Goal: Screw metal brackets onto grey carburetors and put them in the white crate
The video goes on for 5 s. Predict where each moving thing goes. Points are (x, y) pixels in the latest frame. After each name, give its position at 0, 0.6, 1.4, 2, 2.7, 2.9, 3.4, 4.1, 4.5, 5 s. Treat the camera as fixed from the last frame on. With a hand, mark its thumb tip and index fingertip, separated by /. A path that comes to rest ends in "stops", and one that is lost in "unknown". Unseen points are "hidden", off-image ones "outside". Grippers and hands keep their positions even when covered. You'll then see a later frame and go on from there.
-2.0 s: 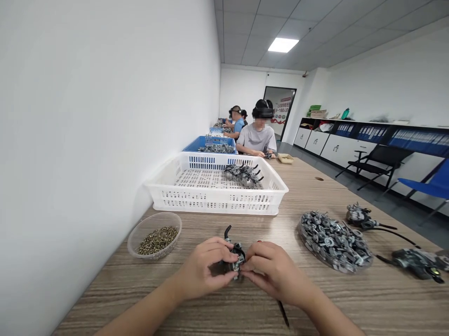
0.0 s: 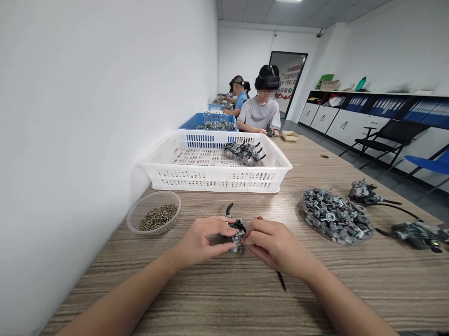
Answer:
right hand: (247, 242)/(247, 247) (249, 241)/(249, 246) (252, 240)/(250, 245) (251, 240)/(250, 246) (247, 245)/(249, 246) (247, 245)/(247, 247) (246, 246)/(239, 236) stops

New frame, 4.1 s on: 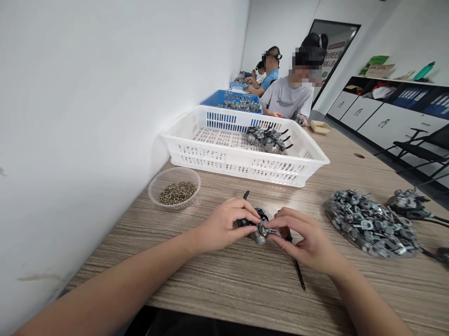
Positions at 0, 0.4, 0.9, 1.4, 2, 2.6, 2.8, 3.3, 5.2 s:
red-handled screwdriver: (290, 245) (290, 245) (290, 245) (290, 245) (290, 245) (290, 245) (290, 245) (290, 245) (352, 203)
left hand: (257, 231)/(263, 225) (258, 230)/(263, 224) (258, 229)/(263, 224) (258, 230)/(262, 225) (259, 229)/(262, 226) (259, 228)/(259, 225) (258, 231)/(260, 227) (263, 230)/(264, 227) (265, 241)/(269, 228)
right hand: (270, 236)/(264, 228) (268, 235)/(263, 225) (266, 236)/(263, 226) (266, 236)/(264, 229) (270, 238)/(264, 228) (271, 237)/(263, 230) (270, 237)/(263, 231) (268, 238)/(271, 219) (375, 176)/(357, 188)

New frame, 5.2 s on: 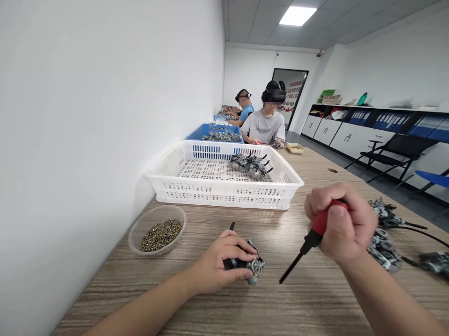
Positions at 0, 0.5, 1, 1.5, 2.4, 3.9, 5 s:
red-handled screwdriver: (316, 233) (279, 227) (276, 231) (276, 229) (282, 253) (287, 241) (285, 236)
right hand: (326, 206)/(318, 217) (290, 211)/(286, 224) (276, 220)/(280, 226) (278, 221)/(280, 227) (265, 254)/(274, 250) (290, 249)/(282, 245) (277, 239)/(285, 236)

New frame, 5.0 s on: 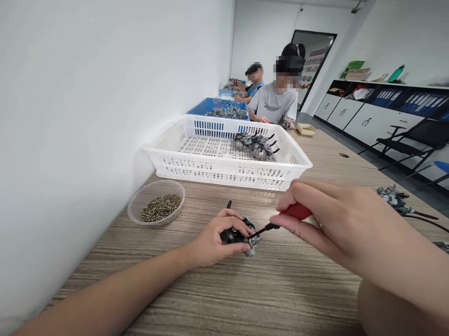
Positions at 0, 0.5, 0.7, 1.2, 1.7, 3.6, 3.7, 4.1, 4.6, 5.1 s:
red-handled screwdriver: (288, 217) (288, 215) (288, 215) (284, 213) (286, 216) (290, 225) (290, 221) (288, 227) (287, 220) (286, 219)

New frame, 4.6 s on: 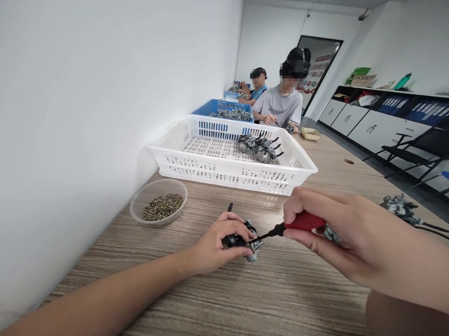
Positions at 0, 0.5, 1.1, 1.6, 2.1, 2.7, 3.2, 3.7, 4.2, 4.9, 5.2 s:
red-handled screwdriver: (295, 225) (293, 224) (288, 217) (295, 220) (291, 221) (291, 222) (291, 225) (291, 230) (325, 224) (309, 218) (306, 219)
left hand: (254, 255)/(249, 246) (254, 259)/(249, 246) (253, 257)/(250, 241) (253, 254)/(248, 245) (253, 253)/(246, 245) (253, 251)/(245, 244) (252, 250)/(248, 240) (251, 249)/(248, 238) (248, 249)/(259, 235) stops
right hand: (291, 228)/(288, 225) (292, 227)/(286, 225) (277, 223)/(286, 217) (279, 223)/(286, 218) (279, 219)/(282, 215) (282, 236)/(287, 223) (277, 233)/(287, 224) (277, 226)/(291, 235) (313, 226)/(324, 228) (293, 221)/(304, 221) (292, 222)/(302, 223)

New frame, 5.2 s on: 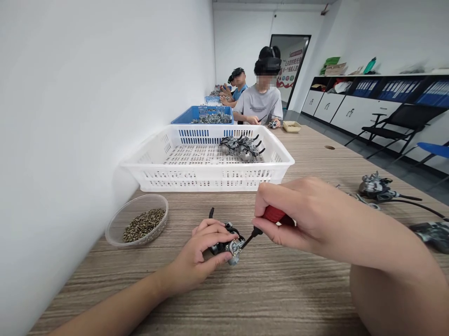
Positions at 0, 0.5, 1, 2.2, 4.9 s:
right hand: (255, 223)/(265, 221) (255, 223)/(266, 221) (257, 222)/(268, 222) (256, 221)/(268, 219) (252, 234)/(265, 240)

